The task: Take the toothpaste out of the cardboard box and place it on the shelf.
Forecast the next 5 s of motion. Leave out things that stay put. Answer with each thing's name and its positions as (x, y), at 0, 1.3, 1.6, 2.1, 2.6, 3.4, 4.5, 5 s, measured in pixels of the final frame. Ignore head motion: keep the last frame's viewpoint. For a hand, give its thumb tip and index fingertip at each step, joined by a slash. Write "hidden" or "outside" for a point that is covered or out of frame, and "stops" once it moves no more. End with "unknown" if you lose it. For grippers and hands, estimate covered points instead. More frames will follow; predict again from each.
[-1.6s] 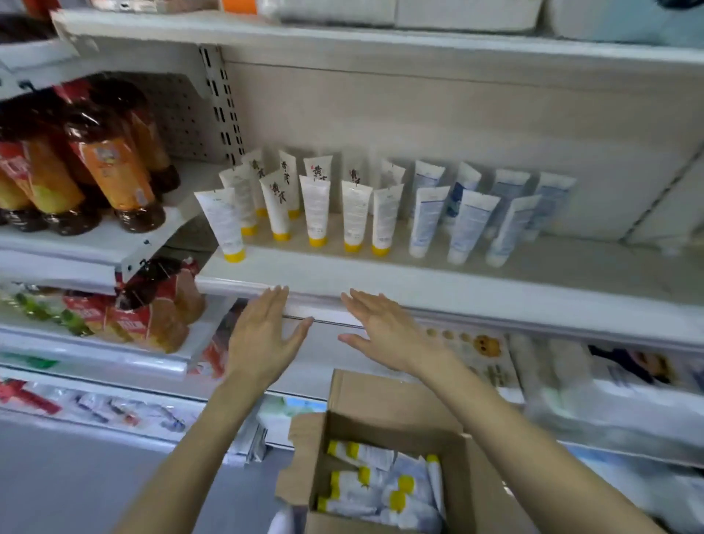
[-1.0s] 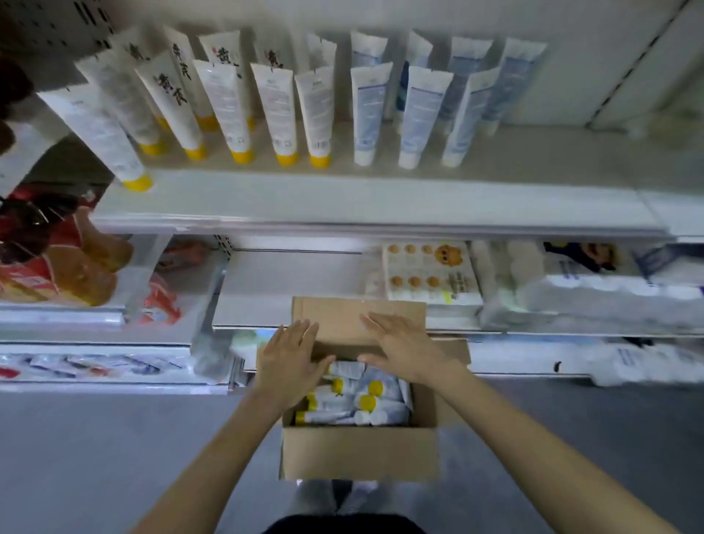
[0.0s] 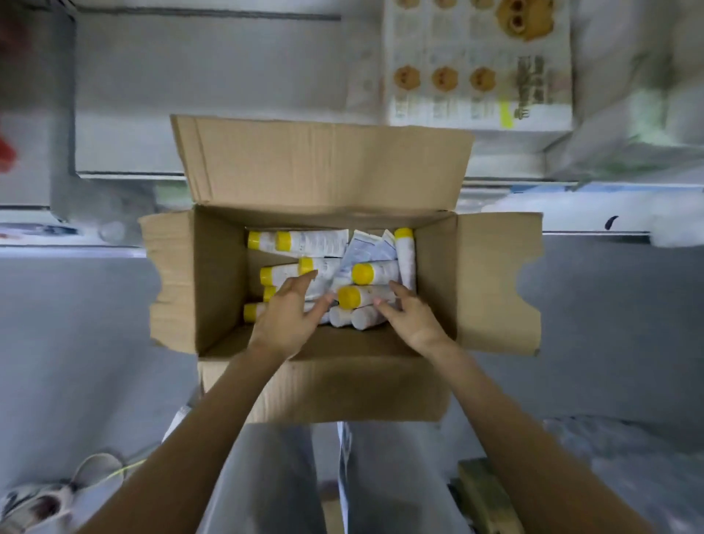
white tube with yellow cap: (364, 296) (344, 286) (374, 267) (415, 264) (419, 282) (404, 288) hidden hidden
white tube with yellow cap: (375, 272) (375, 272) (375, 272) (375, 272) (376, 272) (320, 286) hidden hidden
left hand: (330, 292)/(314, 269) (332, 293)/(313, 287) (341, 295)/(331, 282) (352, 262)/(344, 254) (376, 275)/(361, 262) (288, 301)/(285, 302) unknown
right hand: (374, 296)/(388, 280) (375, 289)/(369, 301) (372, 278)/(367, 272) (408, 276)/(403, 264) (413, 292)/(412, 280) (402, 302)/(388, 293) unknown

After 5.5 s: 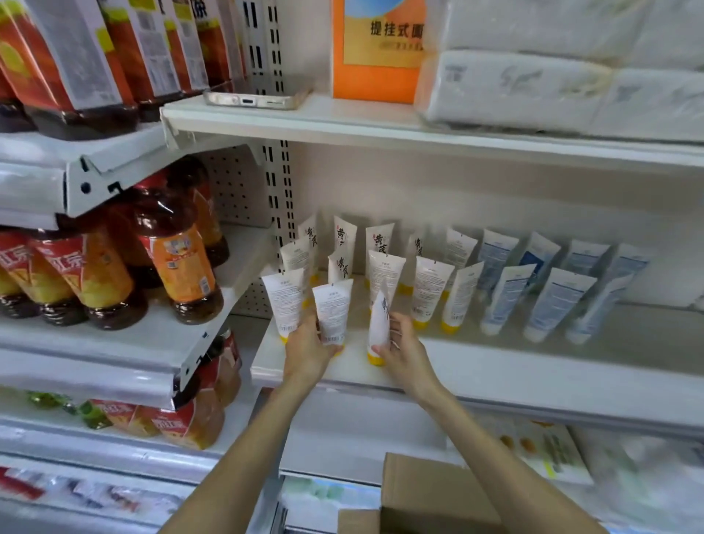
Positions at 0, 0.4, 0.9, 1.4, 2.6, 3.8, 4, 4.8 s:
left hand: (343, 347)/(323, 310) (345, 340)/(328, 310) (343, 341)/(328, 315) (359, 365)/(340, 343) outside outside outside outside
right hand: (376, 349)/(384, 317) (380, 341)/(386, 311) (379, 337)/(386, 307) (402, 364)/(421, 323) outside outside outside outside

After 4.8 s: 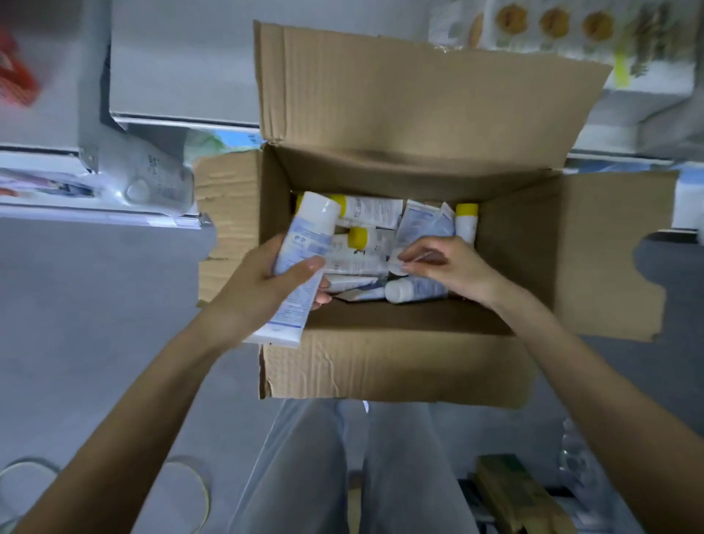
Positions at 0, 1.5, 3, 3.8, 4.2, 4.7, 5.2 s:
blue and white tube with white cap: (416, 290) (428, 269) hidden hidden hidden hidden hidden
right hand: (402, 269)/(400, 260) (467, 195)/(451, 181) unknown

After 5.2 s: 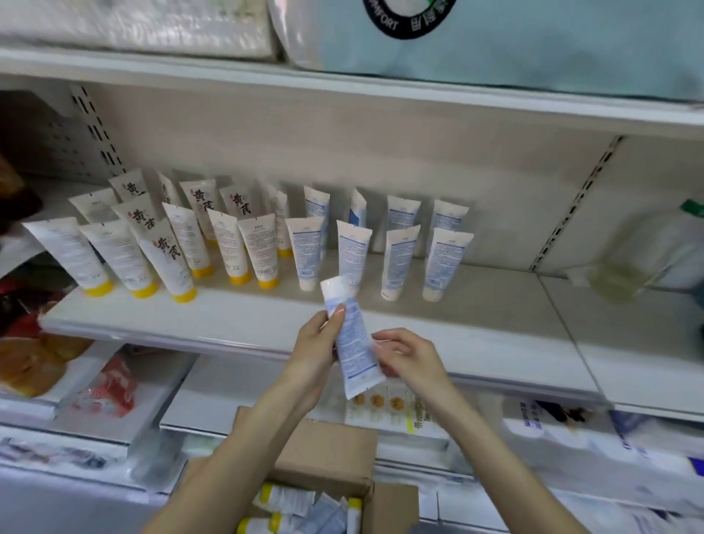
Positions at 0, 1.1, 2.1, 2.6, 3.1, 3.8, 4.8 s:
blue and white tube with white cap: (352, 337) (310, 296) (308, 281) stops
left hand: (343, 308)/(355, 319) (303, 330)/(302, 314) (279, 310)/(272, 296) (225, 431)/(230, 410) (216, 519)/(216, 511) outside outside
right hand: (370, 347)/(372, 342) (299, 310)/(304, 288) (314, 302)/(333, 287) (267, 424)/(276, 407) (292, 532)/outside (308, 532)/outside (307, 521)/(308, 522)

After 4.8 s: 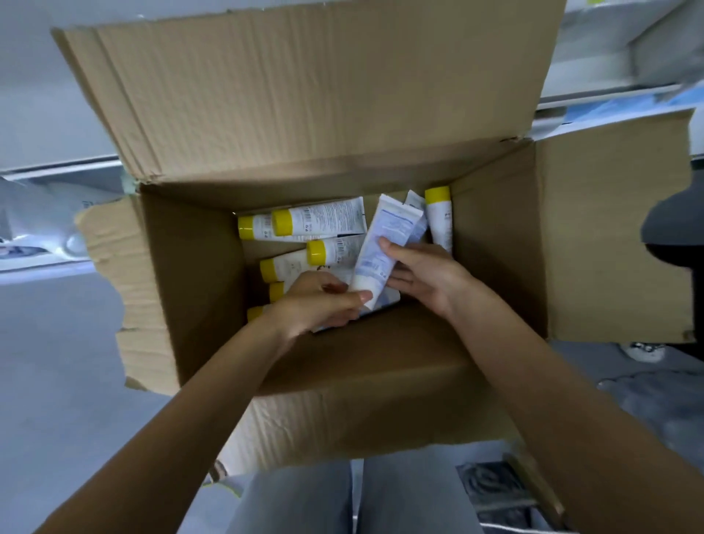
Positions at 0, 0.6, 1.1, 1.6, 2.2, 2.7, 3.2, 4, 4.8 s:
blue and white tube with white cap: (382, 249) (333, 252) (315, 253) (315, 258) hidden hidden hidden hidden hidden
blue and white tube with white cap: (415, 217) (415, 217) (400, 237) (383, 257) hidden hidden hidden hidden hidden
left hand: (369, 296)/(357, 293) (332, 281)/(334, 273) (318, 279)/(322, 270) (321, 283)/(325, 275) unknown
right hand: (375, 241)/(375, 240) (399, 254)/(400, 255) (376, 249)/(390, 252) (366, 268)/(374, 273) unknown

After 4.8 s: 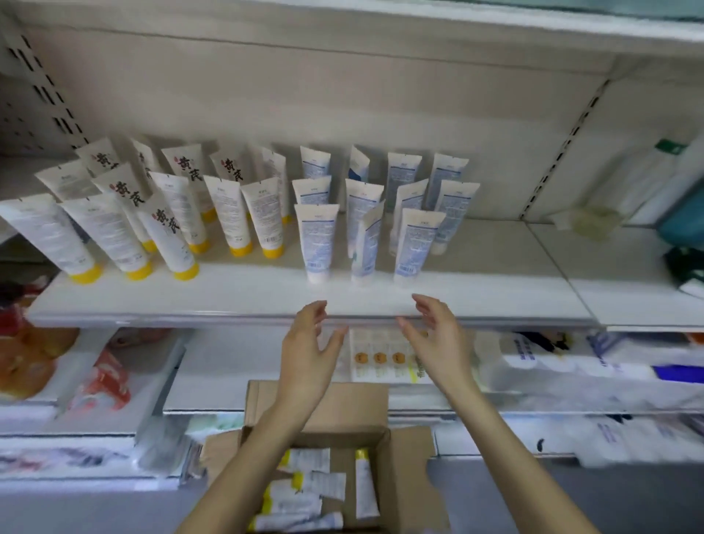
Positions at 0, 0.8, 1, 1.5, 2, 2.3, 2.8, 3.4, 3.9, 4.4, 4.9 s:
white tube with yellow cap: (320, 483) (320, 483) (320, 483) (320, 483) (315, 492) (310, 498) (280, 508) (216, 478) (199, 489) (207, 487) (204, 475)
white tube with yellow cap: (287, 492) (287, 492) (287, 492) (287, 492) (287, 492) (287, 492) (287, 492) (287, 492) (287, 492) (280, 491) (273, 490)
left hand: (342, 325)/(325, 300) (247, 484)/(236, 453) (243, 503)/(234, 471) (243, 490)/(229, 458) (241, 490)/(229, 457) (240, 489)/(228, 456) (237, 492)/(237, 463) (202, 496)/(195, 501) (186, 507)/(187, 512) (193, 506)/(193, 513) (187, 497)/(191, 501)
right hand: (398, 319)/(412, 295) (293, 488)/(318, 440) (298, 506)/(317, 468) (302, 498)/(318, 483) (309, 500)/(322, 484) (306, 511)/(315, 496) (278, 512)/(278, 501) (267, 462)/(266, 465) (268, 496)/(271, 481) (266, 499)/(275, 482) (261, 462)/(261, 462)

